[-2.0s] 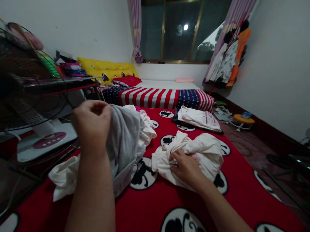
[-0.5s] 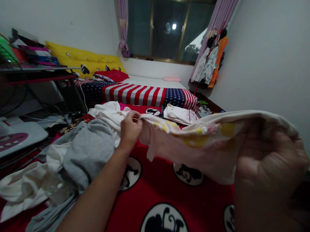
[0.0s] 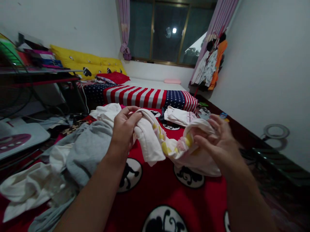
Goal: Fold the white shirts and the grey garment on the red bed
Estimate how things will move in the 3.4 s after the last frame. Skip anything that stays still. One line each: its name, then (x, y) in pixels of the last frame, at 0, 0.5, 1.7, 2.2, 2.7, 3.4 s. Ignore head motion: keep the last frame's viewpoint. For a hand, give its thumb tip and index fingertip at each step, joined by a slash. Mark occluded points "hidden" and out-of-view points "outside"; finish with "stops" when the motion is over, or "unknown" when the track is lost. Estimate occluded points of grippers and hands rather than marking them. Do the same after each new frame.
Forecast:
white shirt with yellow print: (174, 147) (170, 137) (169, 149) (169, 160) (179, 158) (174, 160)
left hand: (142, 113)/(139, 110) (142, 109)/(143, 100) (161, 128)/(155, 129) (176, 136)/(169, 135) (173, 148)/(175, 129) (165, 133)/(168, 136)
right hand: (195, 137)/(209, 116) (174, 143)/(173, 146) (184, 133)/(180, 137) (158, 153)/(158, 139) (208, 126)/(198, 125) (188, 135)/(184, 129)

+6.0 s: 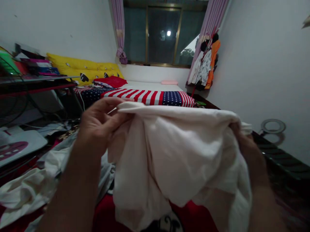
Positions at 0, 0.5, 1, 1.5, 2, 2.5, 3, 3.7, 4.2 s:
white shirt with yellow print: (179, 158) (161, 162) (155, 160) (160, 147) (156, 143) (177, 142) (171, 177) (166, 167) (168, 165)
left hand: (132, 118)/(129, 107) (152, 138)/(153, 134) (160, 148)/(160, 145) (134, 181)/(141, 174) (130, 151)/(127, 145) (127, 167)/(131, 163) outside (120, 139)/(124, 131) (134, 134)/(131, 136)

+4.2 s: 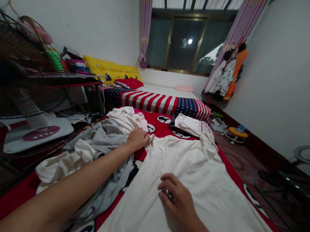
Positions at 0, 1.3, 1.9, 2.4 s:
white shirt with yellow print: (182, 175) (201, 187) (199, 187) (191, 175)
left hand: (149, 136)/(145, 137) (170, 156)/(173, 156) (159, 149)/(158, 147) (147, 116)/(146, 116)
right hand: (163, 193)/(159, 191) (187, 172)/(183, 178) (181, 173)/(179, 180) (178, 173)/(177, 180)

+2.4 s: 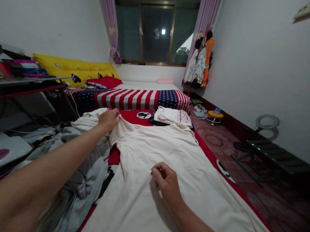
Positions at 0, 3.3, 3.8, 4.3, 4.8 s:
white shirt with yellow print: (165, 166) (160, 178) (167, 170) (172, 169) (172, 171)
right hand: (153, 168)/(154, 175) (233, 220)/(227, 210) (201, 142)/(200, 138) (205, 123)/(204, 126) (195, 125)/(196, 126)

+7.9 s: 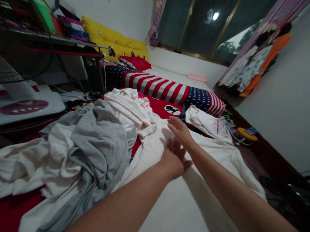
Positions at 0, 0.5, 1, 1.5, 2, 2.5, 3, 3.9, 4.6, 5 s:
white shirt with yellow print: (191, 180) (187, 184) (184, 187) (177, 185) (181, 189) (188, 200) (190, 218) (218, 229) (204, 198) (203, 192)
left hand: (192, 161)/(187, 144) (180, 145)/(176, 133) (174, 142)/(170, 134) (147, 136)/(146, 131) (153, 113)/(153, 114) (186, 145)/(187, 141) outside/(99, 224) outside (191, 167)/(185, 146) (190, 169)/(179, 148)
right hand: (167, 125)/(167, 119) (205, 151)/(211, 143) (185, 154)/(188, 143) (184, 154)/(187, 144) unknown

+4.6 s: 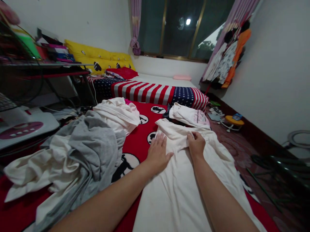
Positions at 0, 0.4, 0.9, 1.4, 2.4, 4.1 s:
white shirt with yellow print: (186, 174) (186, 170) (188, 166) (183, 160) (185, 162) (191, 184)
right hand: (189, 134)/(189, 133) (192, 133)/(192, 129) (189, 130)/(189, 128) (160, 119)/(161, 119) (174, 123)/(175, 124) (233, 126)/(233, 125)

